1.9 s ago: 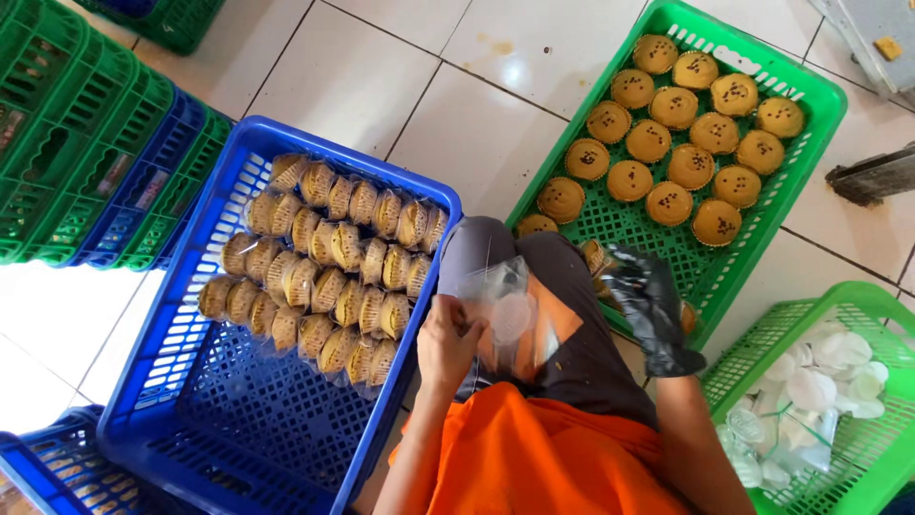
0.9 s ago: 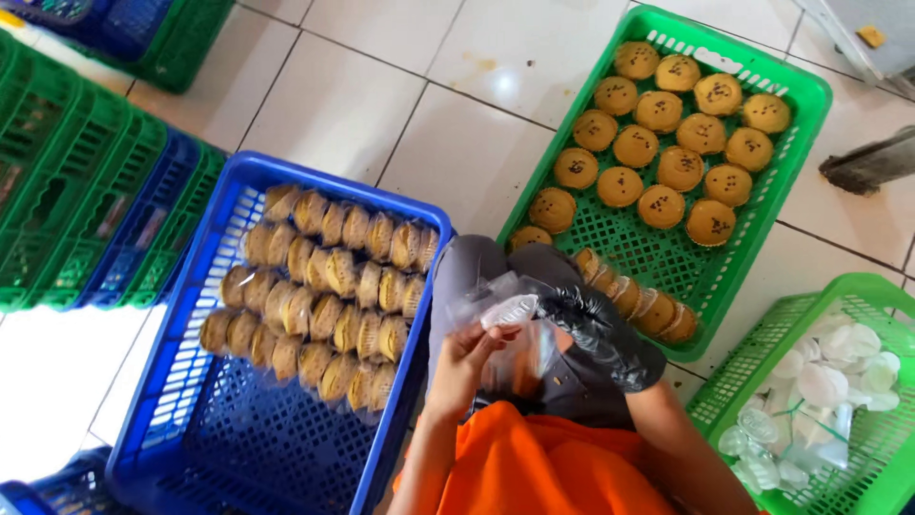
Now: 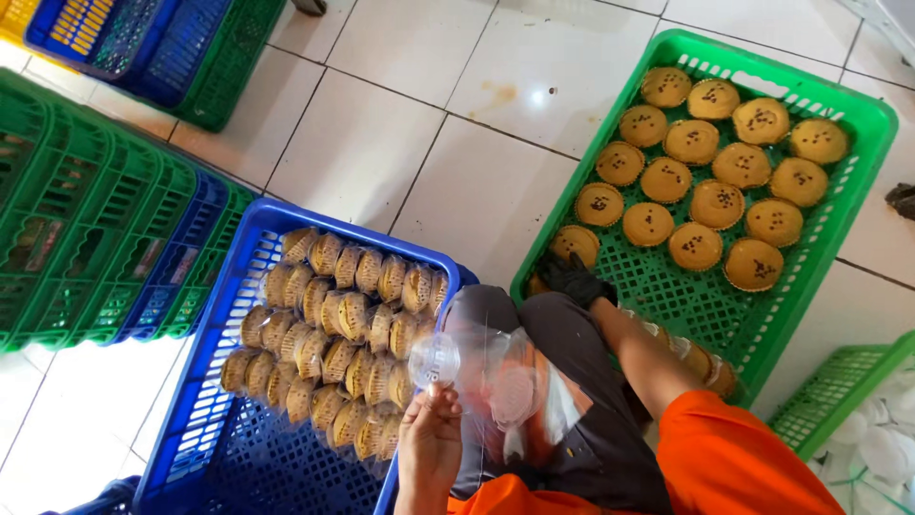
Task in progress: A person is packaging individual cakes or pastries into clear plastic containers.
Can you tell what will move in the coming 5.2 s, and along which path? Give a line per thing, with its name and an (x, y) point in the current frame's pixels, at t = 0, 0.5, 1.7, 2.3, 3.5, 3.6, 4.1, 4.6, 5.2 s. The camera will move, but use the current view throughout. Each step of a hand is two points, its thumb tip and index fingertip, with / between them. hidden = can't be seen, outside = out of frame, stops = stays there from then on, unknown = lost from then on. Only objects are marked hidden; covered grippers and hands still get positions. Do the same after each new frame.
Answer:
round chocolate-chip cake: (540, 283) (615, 260) (581, 366) (577, 363) (597, 400) (594, 400) (580, 355) (588, 334) (699, 337)
clear plastic bag with white logo: (443, 360) (478, 317) (527, 315) (538, 316) (561, 332) (568, 335) (584, 328) (595, 316) (703, 323)
left hand: (437, 394)/(439, 392) (462, 352)/(464, 351) (553, 392)/(545, 364) (561, 387)/(559, 366) (587, 431)/(589, 380) (593, 440)/(597, 388) (612, 418)/(588, 362) (592, 347)/(597, 352) (706, 403)/(656, 361)
right hand: (552, 286)/(537, 268) (598, 289)/(644, 234) (555, 409)/(594, 362) (556, 407)/(593, 364) (589, 452)/(587, 408) (603, 454)/(601, 418) (597, 410)/(622, 396) (639, 354)/(671, 340) (722, 328)/(737, 329)

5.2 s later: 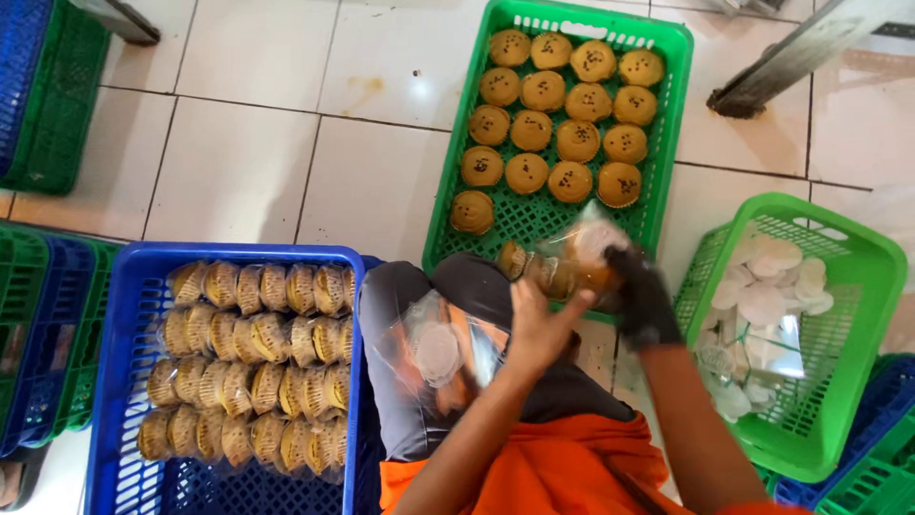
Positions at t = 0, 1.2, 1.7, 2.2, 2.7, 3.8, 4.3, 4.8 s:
round chocolate-chip cake: (592, 257) (615, 251) (620, 246) stops
round chocolate-chip cake: (472, 213) (472, 213) (472, 213) (474, 208) (478, 195) (522, 279) (531, 259) (527, 269)
clear plastic bag with white logo: hidden (417, 359) (441, 298) (377, 273) (377, 255) (445, 266) (459, 246) (456, 246)
left hand: (593, 300)/(550, 282) (359, 383)/(353, 368) (420, 350)/(419, 323) (383, 286)/(389, 303) (381, 266)/(384, 264) (457, 269)/(468, 276) (517, 280)/(497, 248) (478, 265)/(493, 259)
right hand: (594, 238)/(608, 236) (601, 268)/(624, 245) (496, 283)/(495, 257) (478, 227)/(481, 182) (464, 218)/(486, 171) (506, 307)/(530, 245) (522, 299)/(553, 237) (517, 307)/(529, 260)

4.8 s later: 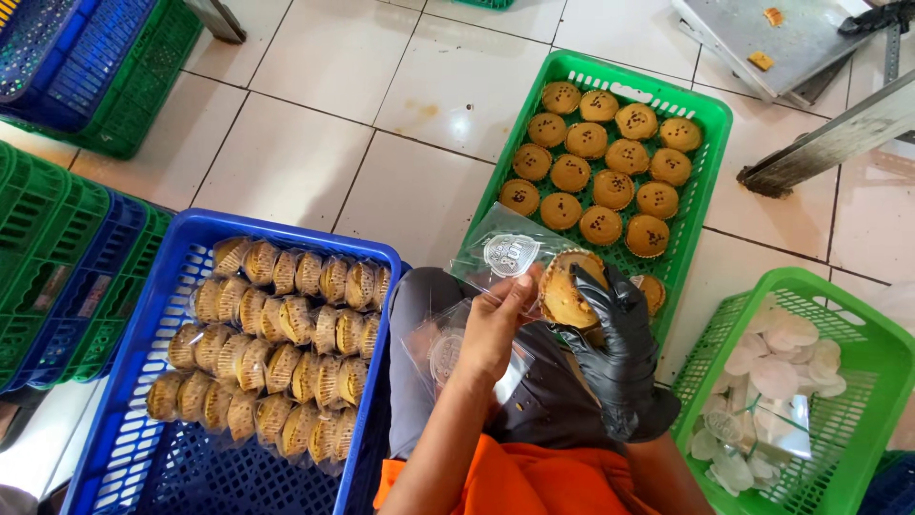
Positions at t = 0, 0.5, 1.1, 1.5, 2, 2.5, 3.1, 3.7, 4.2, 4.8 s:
round chocolate-chip cake: (572, 289) (570, 288) (573, 287) (569, 295) (554, 320) (556, 340) (540, 312) (545, 311) (601, 287) (647, 304)
clear plastic bag with white logo: (510, 256) (510, 259) (512, 256) (514, 261) (512, 276) (527, 291) (530, 293) (546, 298) (602, 271) (643, 293)
left hand: (530, 276)/(542, 274) (534, 278)/(543, 273) (553, 279)/(550, 275) (569, 306)/(565, 280) (553, 330)/(550, 293) (566, 350)/(557, 315) (575, 337)/(559, 321) (585, 339)/(558, 307) (528, 328)/(506, 307) (415, 310)/(405, 285)
right hand: (557, 323)/(580, 278) (554, 316)/(567, 276) (559, 319)/(569, 277) (553, 330)/(602, 283) (567, 356)/(589, 301) (554, 361)/(567, 313) (545, 331)/(560, 291) (564, 338)/(573, 294) (611, 292)/(625, 264) (640, 306)/(654, 288)

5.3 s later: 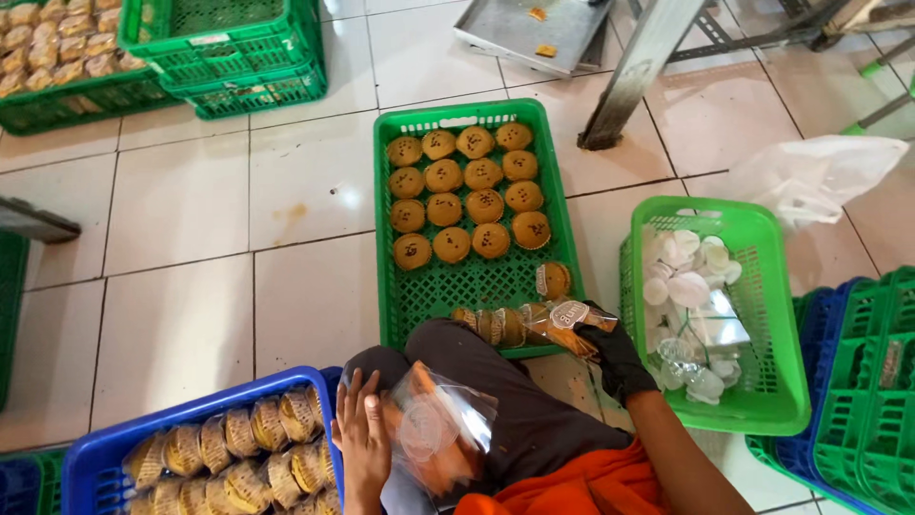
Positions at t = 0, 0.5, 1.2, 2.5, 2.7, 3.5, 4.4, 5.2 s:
round chocolate-chip cake: (575, 326) (579, 309) (533, 277) (526, 280) stops
clear plastic bag with white logo: (568, 316) (569, 300) (526, 276) (518, 278) stops
clear plastic bag with white logo: hidden hidden hidden hidden hidden (509, 401) (496, 374) (482, 327)
left hand: (370, 398)/(377, 374) (406, 388)/(411, 371) (470, 360)/(468, 339) (452, 355)/(466, 335) (374, 339)/(397, 324) (395, 366)/(391, 367) (430, 360)/(447, 353) (441, 273)/(441, 272)
right hand: (576, 326)/(581, 303) (573, 307)/(580, 285) (521, 279)/(533, 262) (571, 288)/(617, 246) (568, 297)/(609, 262) (565, 327)/(591, 293) (513, 339)/(508, 287) (503, 326)/(502, 290)

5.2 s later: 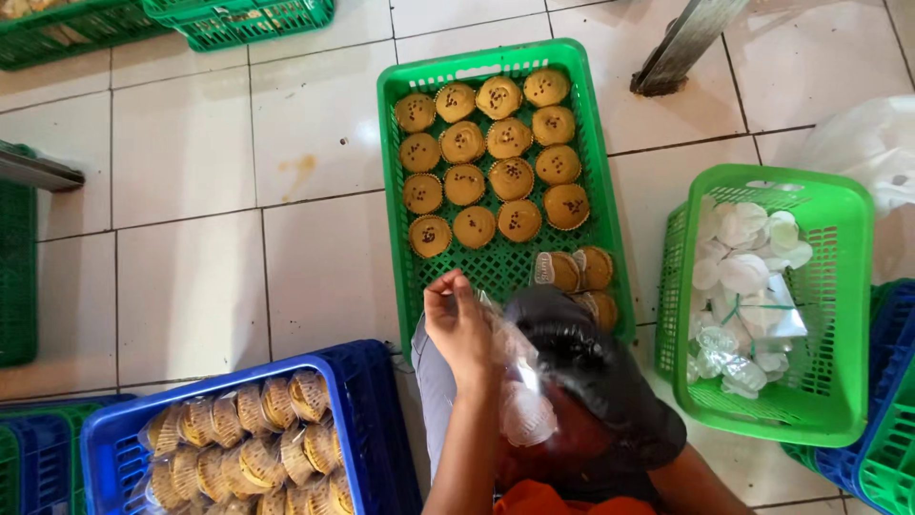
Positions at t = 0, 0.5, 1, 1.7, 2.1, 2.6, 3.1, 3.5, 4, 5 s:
round chocolate-chip cake: (566, 206) (566, 206) (568, 202) (568, 199) (564, 252) (565, 292) (578, 293) (579, 305) (567, 311) (561, 335)
clear plastic bag with white logo: (510, 348) (528, 299) (458, 258) (438, 245) (467, 250) (484, 274) (495, 272) (500, 280) (504, 277) (499, 289)
left hand: (463, 279)/(464, 278) (471, 293)/(516, 298) (458, 276)/(458, 276) (439, 256)/(449, 252) (470, 263)/(482, 260) (507, 289)/(511, 285) (561, 306)/(547, 272) (553, 327)/(553, 297) (564, 338)/(563, 307) (555, 350)/(542, 297)
right hand: (538, 358)/(539, 315) (554, 304)/(548, 283) (552, 227)/(578, 179) (554, 226)/(592, 173) (539, 269)/(595, 201) (551, 323)/(585, 252) (560, 336)/(590, 251) (552, 342)/(596, 257) (546, 342)/(577, 267) (544, 374)/(571, 308)

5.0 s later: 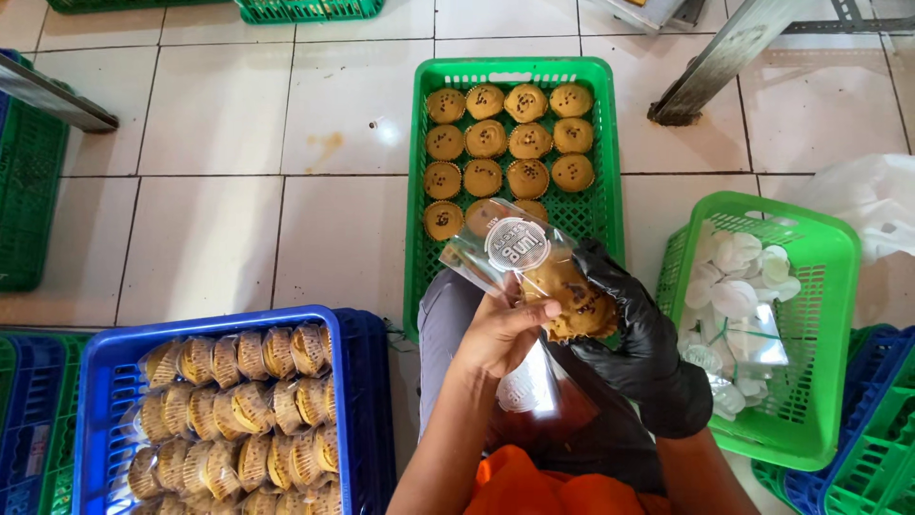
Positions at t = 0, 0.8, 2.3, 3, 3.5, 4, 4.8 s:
round chocolate-chip cake: (569, 298) (571, 290) (518, 295) (498, 225) (568, 160) (584, 225) (584, 218)
clear plastic bag with white logo: (518, 249) (516, 252) (496, 269) (495, 212) (568, 148) (579, 222) (576, 217)
left hand: (562, 311)/(555, 266) (560, 300)/(561, 269) (528, 306)/(524, 277) (529, 224)/(530, 238) (564, 186)/(554, 196) (491, 312)/(452, 275) (445, 345)/(459, 337)
right hand: (552, 322)/(587, 260) (548, 312)/(584, 255) (530, 316)/(536, 280) (534, 229)/(557, 209) (570, 158)/(597, 140) (574, 223)/(593, 195) (617, 272)/(609, 229)

